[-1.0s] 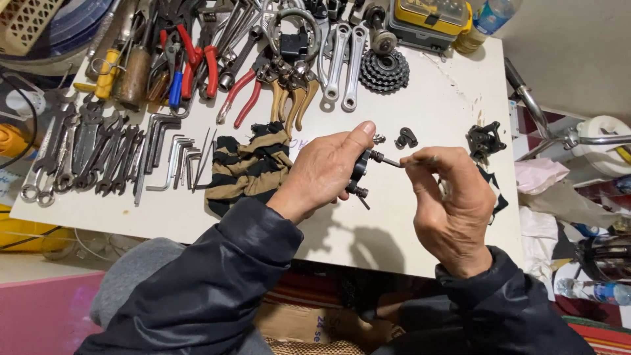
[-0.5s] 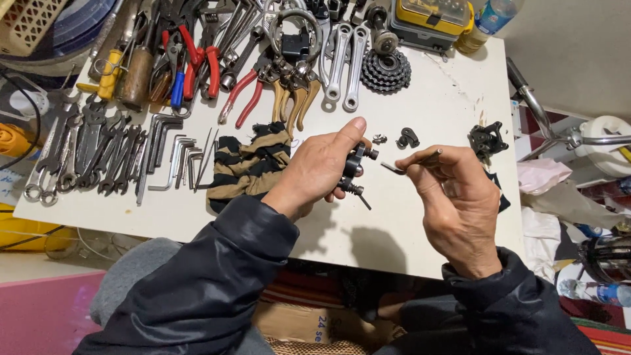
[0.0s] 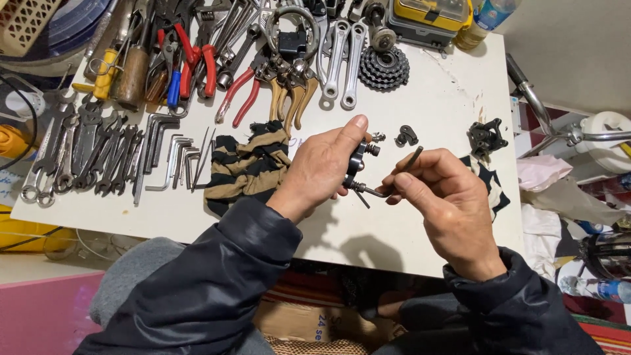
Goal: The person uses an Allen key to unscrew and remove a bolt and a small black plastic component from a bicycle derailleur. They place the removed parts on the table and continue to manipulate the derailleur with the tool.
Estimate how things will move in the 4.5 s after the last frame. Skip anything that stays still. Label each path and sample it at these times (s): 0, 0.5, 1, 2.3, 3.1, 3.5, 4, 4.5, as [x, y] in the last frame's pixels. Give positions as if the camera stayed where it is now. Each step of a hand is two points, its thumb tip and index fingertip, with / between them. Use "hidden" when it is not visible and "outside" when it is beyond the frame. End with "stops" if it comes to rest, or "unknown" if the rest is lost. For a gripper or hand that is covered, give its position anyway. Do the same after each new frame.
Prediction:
black bicycle derailleur part with bolts: [356, 165] [360, 168] [346, 157] [346, 163] [347, 162] [354, 173] [343, 158] [343, 159]
L-shaped steel Allen key: [398, 175] [398, 176] [382, 187] [386, 181] [382, 186] [395, 182] [387, 195] [383, 179]
left hand: [361, 118]/[372, 150] [367, 126]/[346, 166] [342, 108]/[360, 140] [347, 116]/[358, 147] [348, 110]/[362, 149] [359, 125]/[368, 159] [337, 109]/[351, 141] [343, 109]/[359, 144]
right hand: [398, 177]/[400, 173] [395, 179]/[395, 174] [377, 216]/[375, 192] [394, 174]/[390, 162] [385, 198]/[387, 184] [416, 146]/[408, 137] [386, 234]/[386, 219] [388, 195]/[389, 181]

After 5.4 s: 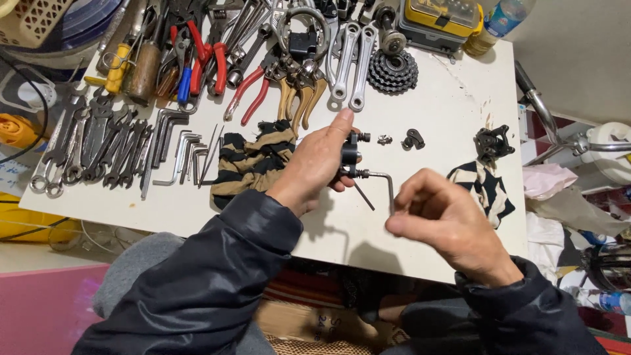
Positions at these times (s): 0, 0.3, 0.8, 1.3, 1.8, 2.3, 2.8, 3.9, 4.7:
black bicycle derailleur part with bolts: [349, 155] [360, 170] [358, 171] [348, 158] [359, 173] [356, 168] stops
L-shaped steel Allen key: [390, 192] [389, 200] [399, 182] [389, 196] [390, 199] [394, 175] [391, 191] [396, 174] [404, 185]
left hand: [346, 107]/[358, 140] [370, 120]/[375, 157] [365, 122]/[369, 160] [348, 111]/[359, 141] [372, 125]/[373, 159] [362, 120]/[366, 152] [353, 115]/[360, 145] [363, 117]/[371, 150] [355, 117]/[370, 150]
right hand: [388, 226]/[401, 210] [391, 217]/[388, 203] [416, 152]/[412, 139] [387, 237]/[406, 215] [396, 197]/[390, 179] [392, 168]/[406, 134] [397, 207]/[398, 197] [398, 167]/[415, 132] [401, 187]/[397, 179]

